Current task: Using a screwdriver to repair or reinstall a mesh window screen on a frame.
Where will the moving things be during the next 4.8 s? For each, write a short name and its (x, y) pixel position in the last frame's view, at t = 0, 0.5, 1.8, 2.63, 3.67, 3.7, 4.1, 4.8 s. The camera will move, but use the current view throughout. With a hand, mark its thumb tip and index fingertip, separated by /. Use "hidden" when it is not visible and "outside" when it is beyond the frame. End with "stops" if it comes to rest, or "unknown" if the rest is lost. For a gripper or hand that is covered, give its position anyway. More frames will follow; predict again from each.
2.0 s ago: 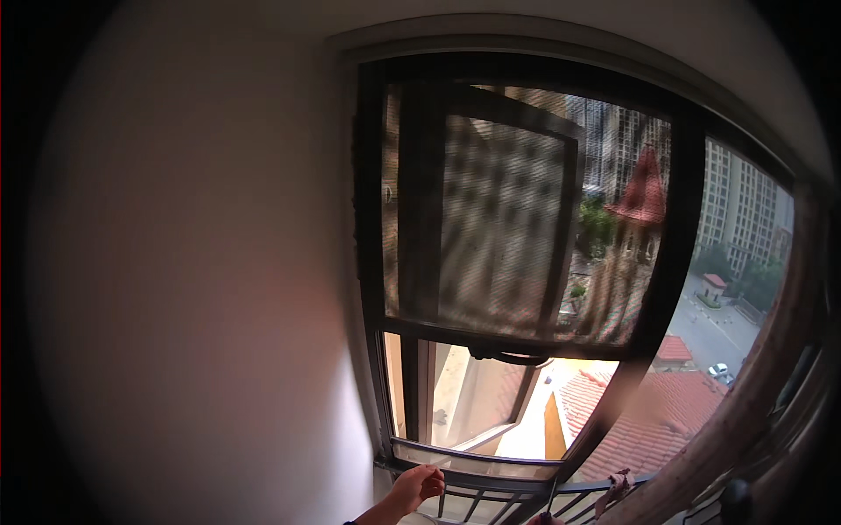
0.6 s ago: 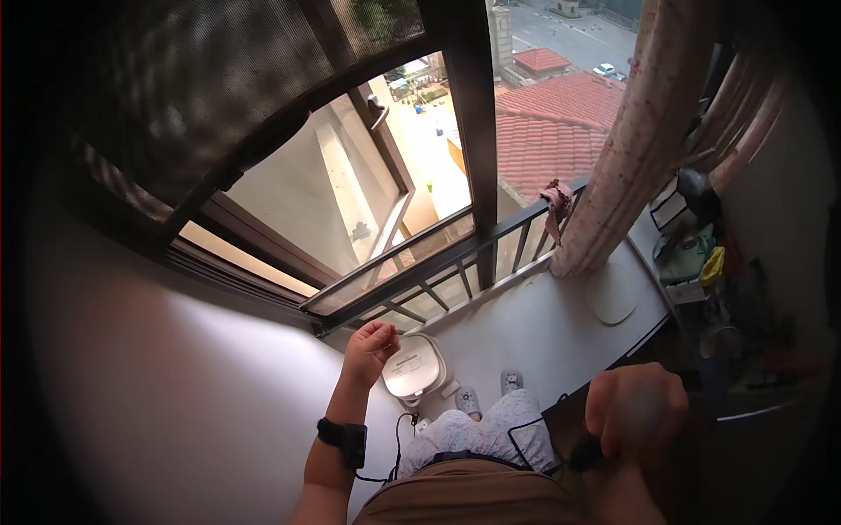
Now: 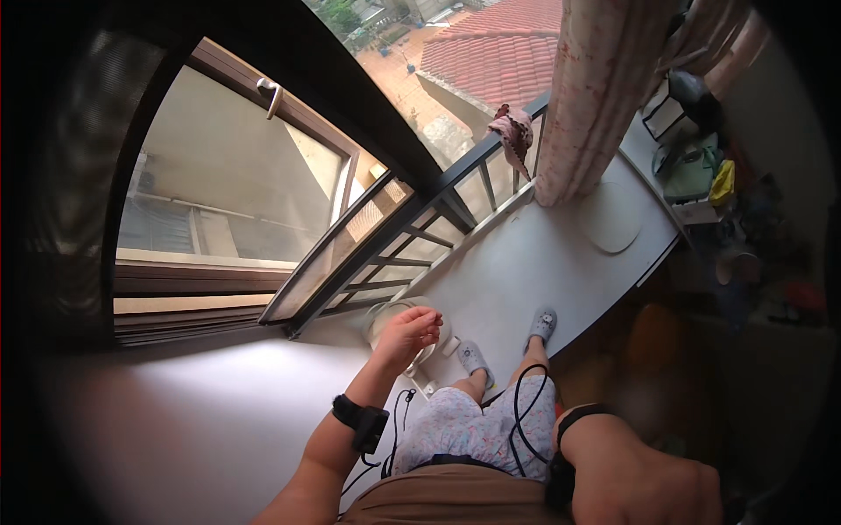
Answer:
red and black screwdriver: hidden hidden (475, 156) (469, 154) (456, 154) stops
left hand: (430, 314)/(437, 314) (500, 279)/(506, 281) (426, 184)/(427, 179) (424, 183)/(426, 179) (422, 195)/(426, 191) stops
right hand: outside (746, 193)/(744, 225) (497, 152)/(489, 146) (488, 151)/(488, 145) (475, 148)/(473, 147) (474, 148)/(472, 147) (461, 145)/(460, 145) (467, 148)/(464, 146)

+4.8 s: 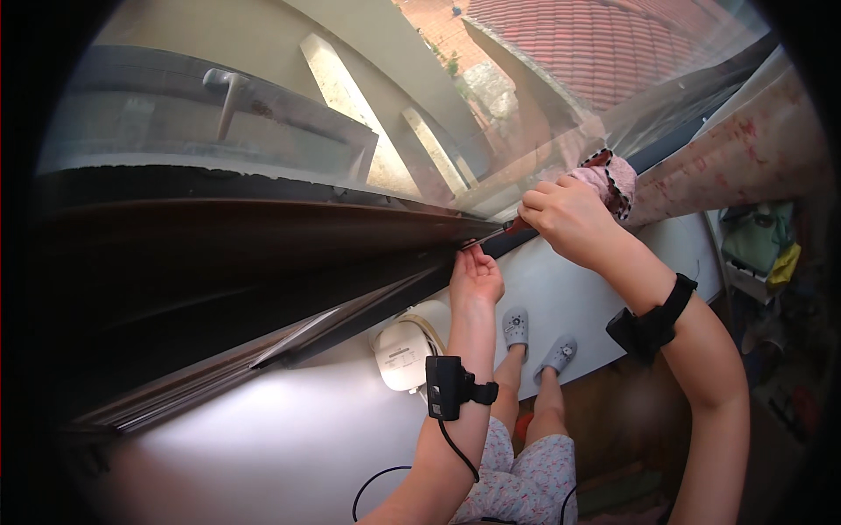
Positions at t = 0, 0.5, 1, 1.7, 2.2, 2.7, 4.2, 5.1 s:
red and black screwdriver: (511, 226) (506, 224) (503, 226) (518, 220) (525, 215) (528, 212) (536, 210) (539, 218)
left hand: (457, 252)/(462, 246) (467, 252)/(459, 246) (463, 254)/(456, 245) (511, 230)/(528, 225) (507, 216)/(516, 216) (510, 207)/(517, 206) (514, 207)/(519, 206) (517, 215)/(520, 217)
right hand: (540, 225)/(536, 220) (535, 220)/(531, 216) (525, 223)/(527, 219) (545, 218)/(540, 212) (551, 209)/(541, 191) (553, 187)/(555, 185) (561, 199)/(554, 195) (562, 203)/(559, 197)

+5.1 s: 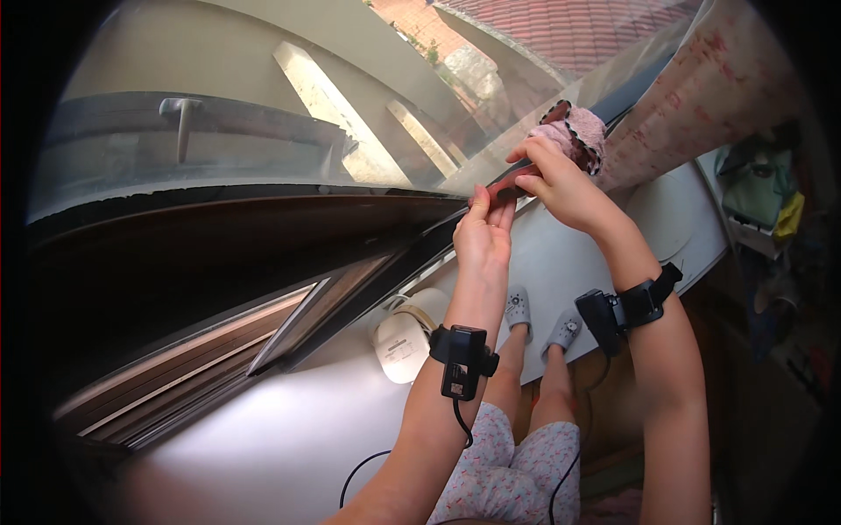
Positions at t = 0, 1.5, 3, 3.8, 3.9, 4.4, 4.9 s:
red and black screwdriver: (499, 186) (483, 205) (620, 350) (613, 341) (612, 340) (609, 326) (571, 400)
left hand: (477, 186)/(482, 188) (466, 249)/(475, 236) (548, 202)/(549, 199) (537, 201)/(533, 198) (535, 200)/(533, 198) (580, 289)/(579, 291) (448, 424)/(452, 429)
right hand: (518, 165)/(517, 160) (512, 170)/(522, 181) (620, 363)/(613, 365) (612, 354)/(606, 358) (611, 353)/(605, 357) (608, 352)/(606, 343) (559, 427)/(549, 415)

